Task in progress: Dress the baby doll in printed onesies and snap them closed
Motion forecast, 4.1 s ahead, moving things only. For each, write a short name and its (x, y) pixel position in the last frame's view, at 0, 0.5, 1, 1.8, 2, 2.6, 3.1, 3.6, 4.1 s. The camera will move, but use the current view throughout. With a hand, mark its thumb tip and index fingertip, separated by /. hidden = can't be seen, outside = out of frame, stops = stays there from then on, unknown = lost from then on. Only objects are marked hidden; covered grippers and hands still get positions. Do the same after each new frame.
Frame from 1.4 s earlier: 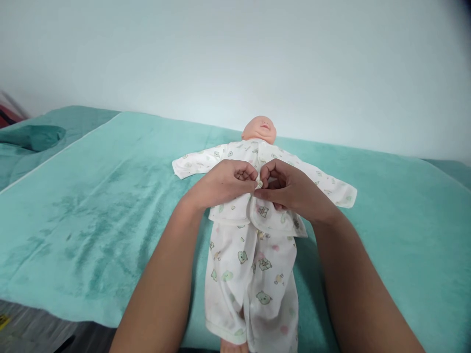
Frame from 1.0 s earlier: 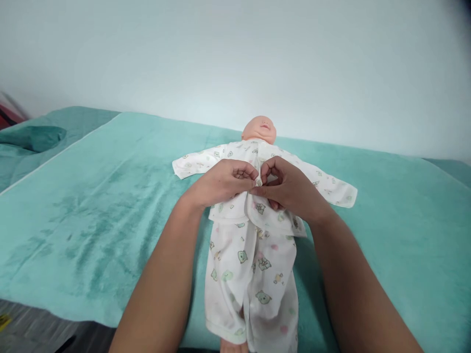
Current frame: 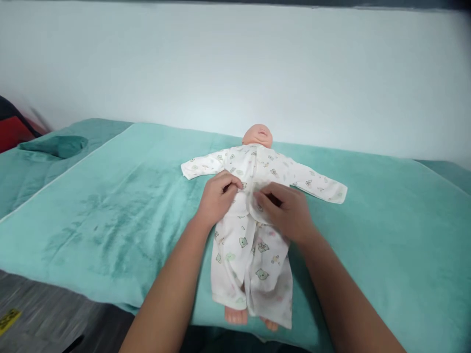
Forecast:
white printed baby shirt: (254, 178) (256, 183) (258, 181) (263, 193) (263, 193) (263, 193) (263, 193) (263, 193) (259, 180)
white printed baby pants: (251, 265) (251, 265) (251, 265) (251, 265) (255, 259) (263, 274) (260, 259) (268, 283) (268, 283)
left hand: (235, 186)/(243, 190) (198, 191)/(195, 178) (176, 170)/(182, 161) (216, 302)/(232, 279) (244, 324)/(249, 295) (230, 323)/(238, 325) (231, 329)/(247, 313) (202, 285)/(206, 271) (240, 200)/(235, 184)
right hand: (258, 195)/(267, 206) (325, 203)/(333, 200) (332, 177)/(329, 174) (272, 333)/(277, 305) (265, 323)/(274, 319) outside (248, 310)/(243, 313) (304, 304)/(297, 280) (288, 179)/(285, 179)

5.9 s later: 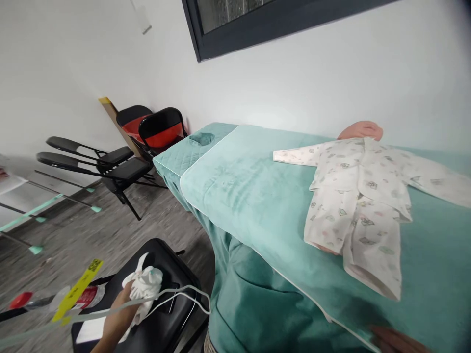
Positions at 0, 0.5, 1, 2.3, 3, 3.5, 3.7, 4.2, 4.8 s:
white printed baby shirt: (362, 171) (362, 171) (362, 171) (355, 166) stops
white onesie with teal prints: hidden hidden (295, 274) outside stops

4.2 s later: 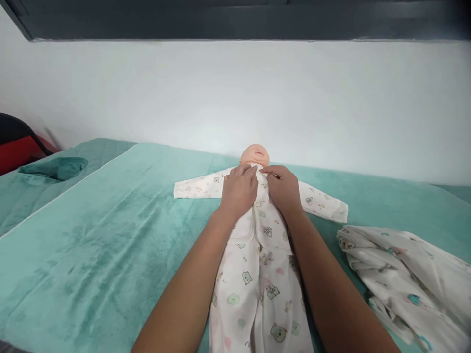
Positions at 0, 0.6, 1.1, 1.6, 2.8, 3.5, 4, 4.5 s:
white printed baby shirt: (260, 203) (260, 203) (260, 203) (259, 203) (260, 209) (259, 211) (252, 210) (306, 213)
left hand: (254, 175)/(259, 169) (253, 177)/(259, 167) (253, 178)/(262, 169) (252, 177)/(260, 175) (257, 200)/(263, 198) (258, 204)/(258, 207) (235, 175)/(234, 179) unknown
right hand: (271, 176)/(262, 173) (267, 176)/(262, 168) (267, 174)/(265, 169) (266, 172)/(263, 169) (261, 178)/(263, 192) (257, 186)/(256, 195) (256, 193)/(259, 187) (324, 202)/(324, 192)

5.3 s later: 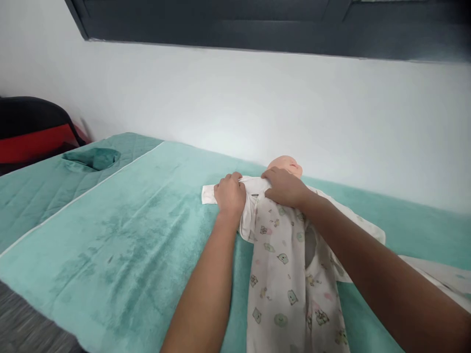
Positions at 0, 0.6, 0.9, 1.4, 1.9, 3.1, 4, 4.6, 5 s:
baby doll: (284, 169) (293, 168) (303, 175) (282, 175) (295, 178) (284, 177) (286, 213) stops
white printed baby shirt: (249, 216) (251, 218) (259, 217) (245, 219) (343, 235) (330, 239) (355, 253) stops
white printed baby pants: (291, 279) (291, 279) (291, 279) (291, 279) (291, 279) (291, 279) (298, 293) (299, 320) (301, 332)
left hand: (237, 183)/(241, 179) (236, 185)/(244, 177) (229, 190)/(233, 174) (233, 189)/(239, 179) (287, 190)/(296, 184) (324, 196)/(321, 192) (285, 202)/(273, 201) (278, 260)/(260, 238) (282, 285)/(263, 254)
right hand: (268, 190)/(261, 180) (259, 185)/(256, 181) (279, 173)/(276, 168) (281, 177)/(271, 176) (333, 209)/(324, 194) (374, 202)/(371, 199) (313, 206)/(320, 220) (314, 275)/(316, 263) (321, 293)/(327, 293)

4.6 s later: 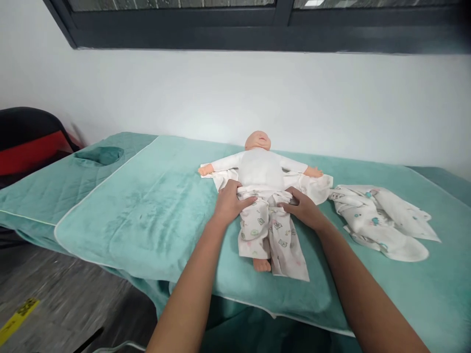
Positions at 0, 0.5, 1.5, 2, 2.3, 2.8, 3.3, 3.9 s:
white printed baby pants: (269, 228) (269, 231) (269, 239) (272, 242) (272, 243) (272, 246) (271, 246) (276, 266)
left hand: (255, 199)/(243, 189) (257, 210)/(245, 197) (271, 274)/(254, 217) (266, 266)/(262, 226) (264, 263)/(262, 230) (265, 263)/(263, 232) (265, 263)/(264, 235) (264, 275)/(264, 253)
right hand: (279, 204)/(281, 200) (280, 209)/(286, 212) (279, 282)/(289, 224) (279, 265)/(287, 237) (281, 263)/(288, 237) (282, 263)/(288, 237) (286, 263)/(287, 247) (293, 283)/(293, 276)

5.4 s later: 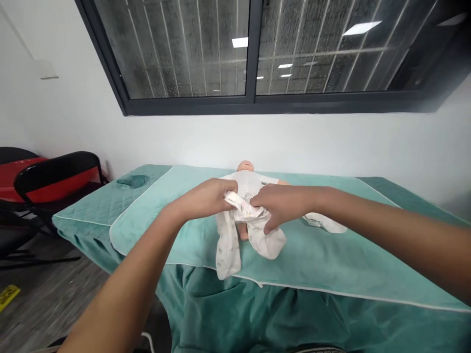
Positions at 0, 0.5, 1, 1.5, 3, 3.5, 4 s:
baby doll: (247, 182) (247, 182) (247, 182) (247, 182) (199, 175) stops
white printed baby shirt: (275, 194) (275, 194) (275, 194) (275, 194) (275, 194) (250, 191) (245, 203)
white printed baby pants: (247, 226) (236, 227) (219, 223) (213, 213) (219, 218) (219, 224) (230, 215)
left hand: (239, 205)/(235, 208) (216, 181)/(203, 180) (225, 207)/(211, 185) (209, 191)/(206, 189) (193, 176)/(191, 179) (207, 205)/(222, 195) (230, 200)/(236, 196)
right hand: (265, 230)/(256, 220) (249, 191)/(253, 186) (221, 175)/(218, 181) (220, 210)/(224, 213) (204, 164)/(205, 164) (246, 182)/(252, 185) (245, 208)/(250, 207)

